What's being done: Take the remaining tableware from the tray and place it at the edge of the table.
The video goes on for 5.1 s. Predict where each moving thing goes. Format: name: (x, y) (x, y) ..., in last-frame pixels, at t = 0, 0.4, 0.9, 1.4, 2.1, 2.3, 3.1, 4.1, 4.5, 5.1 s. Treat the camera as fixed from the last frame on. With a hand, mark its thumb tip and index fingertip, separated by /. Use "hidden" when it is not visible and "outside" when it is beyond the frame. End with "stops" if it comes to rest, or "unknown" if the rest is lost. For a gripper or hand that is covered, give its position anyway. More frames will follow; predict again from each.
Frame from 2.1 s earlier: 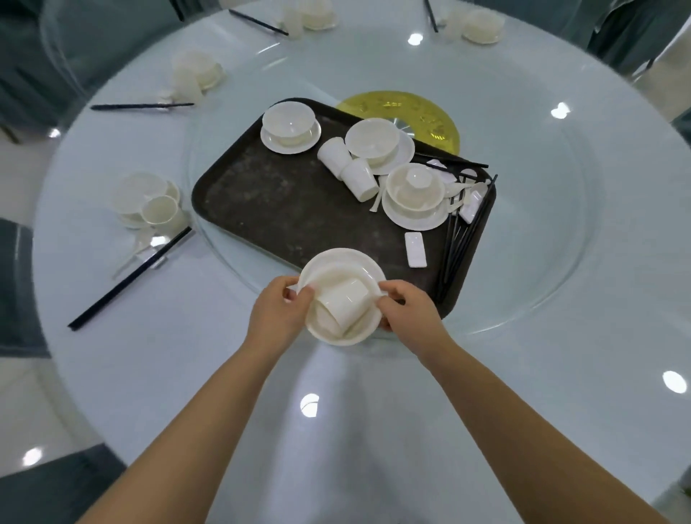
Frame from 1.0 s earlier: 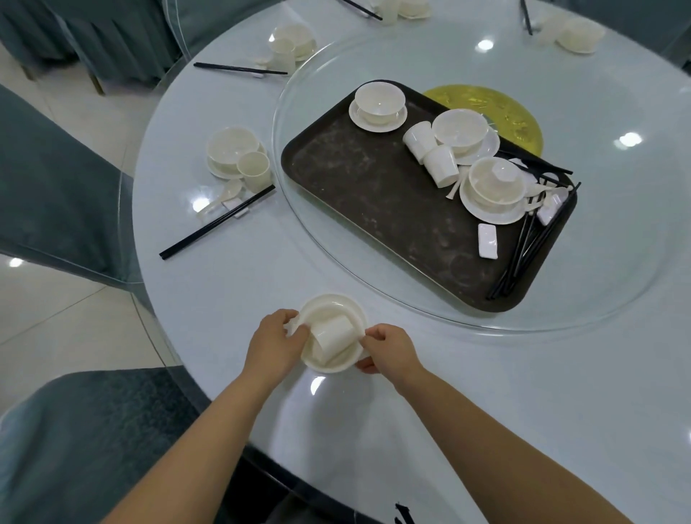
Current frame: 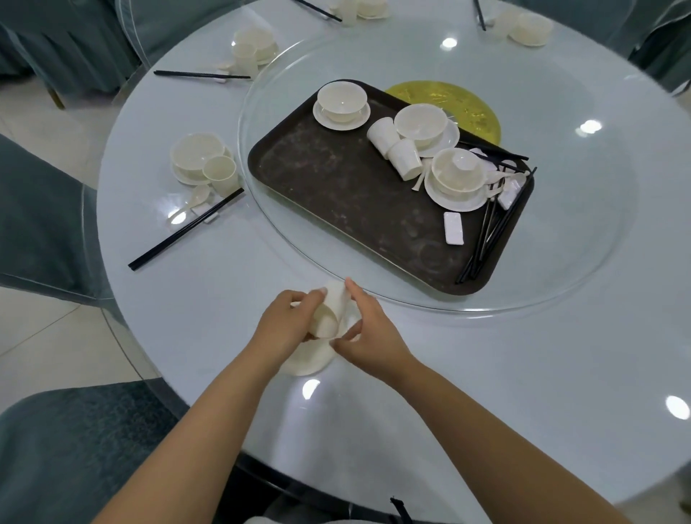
white bowl: (304, 351) (304, 351) (307, 336) (312, 329) (305, 316) (306, 317) (314, 317) stops
white cup: (329, 309) (378, 317) (368, 312) (369, 300) stops
pair of black chopsticks: (482, 238) (482, 238) (482, 238) (482, 238) (482, 238) (482, 238) (487, 228) (469, 255) (435, 283) (436, 297)
left hand: (320, 287)/(313, 301) (364, 288)/(366, 321) (284, 327)/(261, 313) (273, 326)/(271, 330) (269, 311)/(264, 327) (269, 314)/(264, 329) (338, 262)/(328, 265) (396, 258)/(395, 268) (440, 277)/(444, 286) (440, 307)/(449, 302)
right hand: (330, 339)/(342, 280) (360, 331)/(375, 297) (380, 307)/(376, 302) (383, 299)/(383, 293) (380, 302)/(382, 298) (383, 303)/(383, 299) (473, 254)/(474, 249) (455, 271)/(458, 278) (426, 314)/(418, 319) (465, 251)/(452, 263)

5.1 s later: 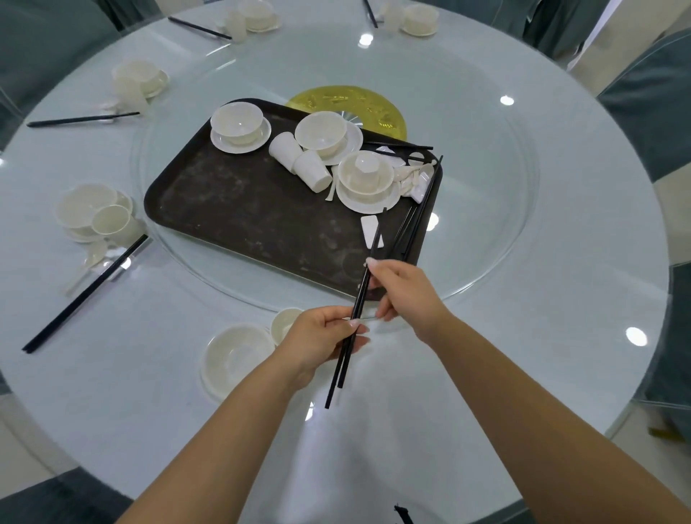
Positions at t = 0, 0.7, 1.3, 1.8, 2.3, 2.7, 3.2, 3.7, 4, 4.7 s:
pair of black chopsticks: (356, 310) (375, 290) (401, 255) (397, 257) (395, 319) (387, 387) (375, 410) (350, 411) stops
white chopstick rest: (371, 231) (371, 231) (371, 230) (361, 236) (339, 323) (332, 389) (322, 374) stops
left hand: (358, 322)/(365, 315) (363, 309)/(369, 301) (323, 295)/(333, 295) (318, 298)/(329, 298) (319, 312)/(321, 317) (315, 394)/(320, 405) (303, 383)/(302, 389) (306, 386)/(301, 383) (309, 389)/(298, 380) (313, 397)/(298, 376)
right hand: (368, 260)/(362, 273) (381, 255)/(377, 267) (368, 239)/(385, 239) (366, 240)/(376, 243) (349, 314)/(361, 320) (352, 369)/(349, 377) (353, 392)/(347, 391) (343, 395)/(346, 390) (343, 396)/(345, 390) (340, 389)/(348, 385)

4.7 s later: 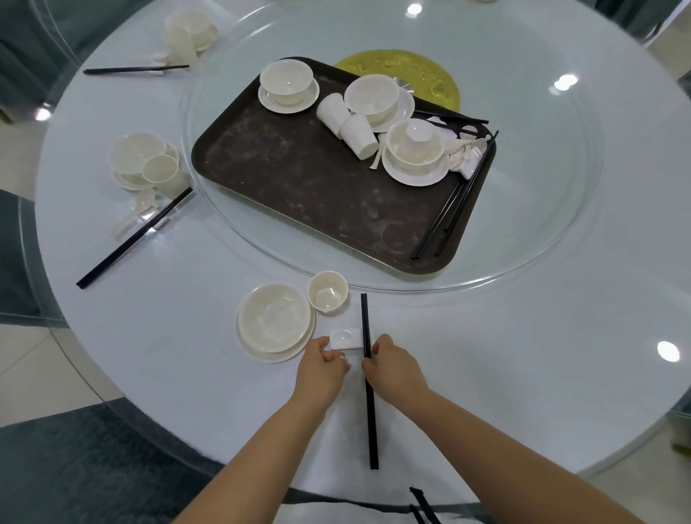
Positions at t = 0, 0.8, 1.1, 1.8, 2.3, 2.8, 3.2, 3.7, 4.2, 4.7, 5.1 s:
white soup spoon: (379, 153) (379, 153) (379, 153) (380, 150) (371, 161) (376, 203) (355, 271) (349, 350) (342, 346) stops
left hand: (343, 360)/(329, 340) (378, 251)/(383, 252) (375, 197)/(379, 197) (378, 163)/(368, 160) (360, 184)/(359, 188) (373, 234)/(379, 241) (364, 304)/(371, 313) (349, 383)/(358, 393) (339, 378)/(350, 394) (333, 377)/(337, 395) (331, 372)/(335, 380)
right hand: (370, 357)/(377, 354) (432, 220)/(431, 228) (422, 196)/(420, 202) (402, 176)/(397, 187) (399, 186)/(393, 196) (375, 222)/(362, 234) (368, 293)/(362, 309) (359, 368)/(360, 383) (356, 368)/(350, 379) (350, 374)/(348, 381) (379, 336)/(373, 328)

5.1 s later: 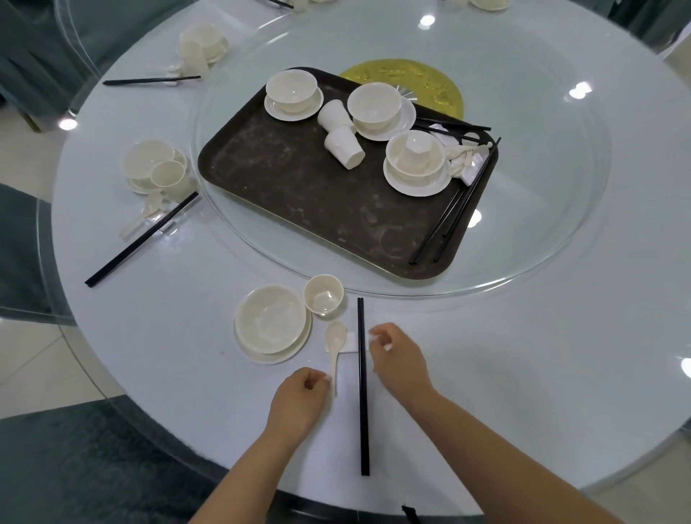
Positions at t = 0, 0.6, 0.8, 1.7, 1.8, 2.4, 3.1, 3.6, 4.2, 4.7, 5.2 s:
dark brown tray: (349, 172) (349, 172) (349, 172) (368, 175) (376, 174) stops
round glass turntable: (399, 143) (399, 143) (410, 144) (408, 144) (387, 135) stops
left hand: (325, 376)/(329, 384) (320, 352)/(323, 367) (327, 357)/(330, 371) (358, 358)/(362, 375) (366, 355)/(372, 375) (530, 457)/(521, 469) outside outside outside outside outside
right hand: (374, 340)/(368, 333) (435, 336)/(415, 294) (428, 336)/(414, 294) (463, 339)/(471, 301) (466, 343)/(473, 311) (562, 489)/(564, 447) outside outside outside outside outside

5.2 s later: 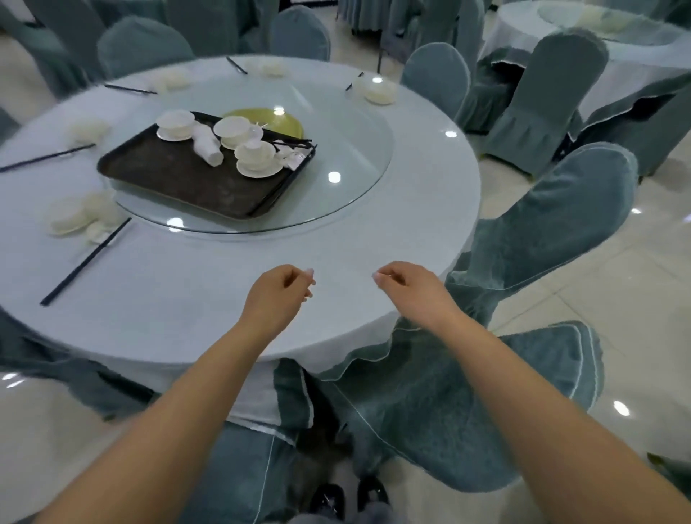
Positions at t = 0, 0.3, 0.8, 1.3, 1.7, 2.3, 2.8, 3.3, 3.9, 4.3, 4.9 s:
white bowl: (255, 157) (255, 157) (255, 157) (255, 157) (255, 157) (255, 157) (255, 157) (269, 160) (248, 167) (231, 195) (198, 261)
white saucer: (259, 167) (259, 167) (259, 167) (259, 167) (259, 167) (259, 167) (259, 167) (276, 172) (256, 180) (239, 208) (207, 274)
white cup: (254, 150) (254, 150) (254, 150) (254, 150) (254, 150) (254, 150) (254, 150) (269, 156) (247, 163) (231, 192) (199, 257)
dark brown tray: (208, 165) (208, 165) (208, 165) (208, 165) (208, 165) (219, 175) (219, 172) (222, 170) (231, 167) stops
left hand: (308, 266)/(312, 282) (277, 247)/(284, 264) (222, 234)/(230, 249) (192, 236)/(200, 250) (186, 222)/(194, 236) (232, 190)/(235, 199) (249, 170)/(249, 175) (265, 171)/(264, 176) (242, 182)/(241, 185) (218, 213)/(215, 218) (185, 290)/(183, 295)
right hand: (375, 269)/(374, 274) (352, 246)/(351, 254) (293, 235)/(294, 243) (256, 233)/(259, 240) (262, 216)/(264, 224) (272, 206)/(275, 207) (288, 198)/(295, 204) (308, 195)/(315, 200) (310, 195)/(315, 198) (315, 191)/(315, 192) (228, 263)/(227, 257)

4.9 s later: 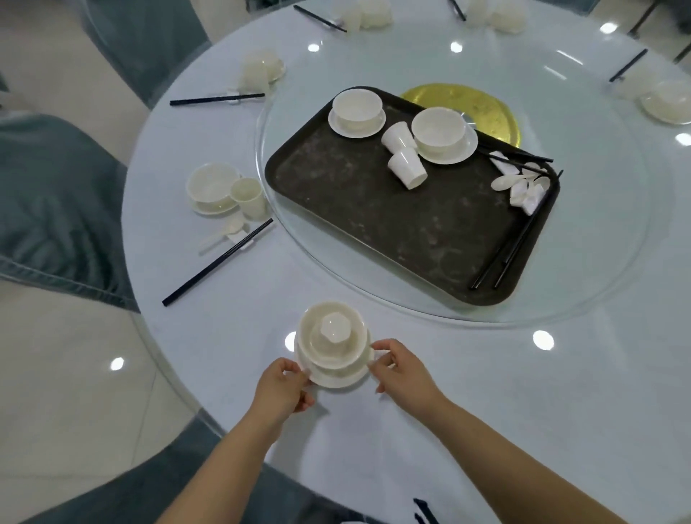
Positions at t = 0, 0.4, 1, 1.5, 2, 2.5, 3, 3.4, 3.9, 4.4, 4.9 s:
white bowl: (331, 336) (323, 328) (317, 325) (317, 325) (317, 325) (324, 330) (325, 328) (319, 321) (332, 311) stops
white saucer: (336, 358) (331, 349) (324, 340) stops
white cup: (335, 332) (323, 325) (328, 319) (348, 338) (362, 339) (394, 318) (388, 313) stops
left hand: (304, 369)/(301, 376) (296, 366)/(300, 368) (300, 361)/(303, 353) (332, 330)/(341, 328) (349, 341)/(358, 341) (307, 347)/(279, 328) (320, 356)/(305, 342) (301, 340)/(279, 326) (362, 278)/(367, 273) (429, 251)/(433, 253) (431, 258)/(434, 260)
right hand: (367, 360)/(368, 349) (364, 342)/(366, 329) (322, 332)/(331, 305) (364, 305)/(352, 333) (375, 336)/(367, 327) (409, 321)/(402, 317) (406, 306)/(399, 321) (421, 295)/(412, 317) (488, 257)/(482, 266) (517, 226)/(516, 221) (534, 214)/(537, 207)

